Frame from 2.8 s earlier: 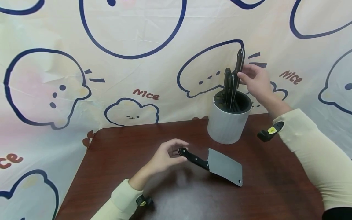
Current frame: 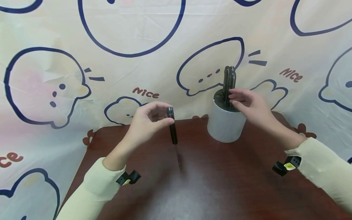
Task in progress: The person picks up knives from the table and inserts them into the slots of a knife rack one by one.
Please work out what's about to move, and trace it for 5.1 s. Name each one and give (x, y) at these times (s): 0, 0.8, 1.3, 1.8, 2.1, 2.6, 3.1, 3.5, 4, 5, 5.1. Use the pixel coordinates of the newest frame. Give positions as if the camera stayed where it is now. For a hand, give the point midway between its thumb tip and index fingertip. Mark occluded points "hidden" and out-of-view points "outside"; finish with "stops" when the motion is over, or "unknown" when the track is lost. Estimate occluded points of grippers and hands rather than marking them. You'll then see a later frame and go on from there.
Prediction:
wide steel cleaver with black riveted handle: (175, 141) (189, 131) (198, 127) (202, 128) (206, 128) (211, 131) (223, 131) (236, 129) (245, 125) (269, 97) (272, 92)
left hand: (169, 115) (186, 103) (196, 99) (201, 98) (202, 99) (198, 96) (197, 98) (201, 99) (209, 100) (214, 101) (214, 101)
right hand: (227, 96) (206, 108) (197, 114) (197, 114) (200, 116) (207, 117) (223, 116) (239, 115) (250, 112) (279, 76) (281, 69)

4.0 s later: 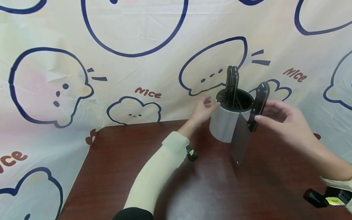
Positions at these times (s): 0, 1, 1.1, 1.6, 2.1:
wide steel cleaver with black riveted handle: (248, 125) (273, 97) (275, 92) (270, 74) (262, 64)
right hand: (253, 112) (283, 76) (285, 69) (281, 50) (270, 42)

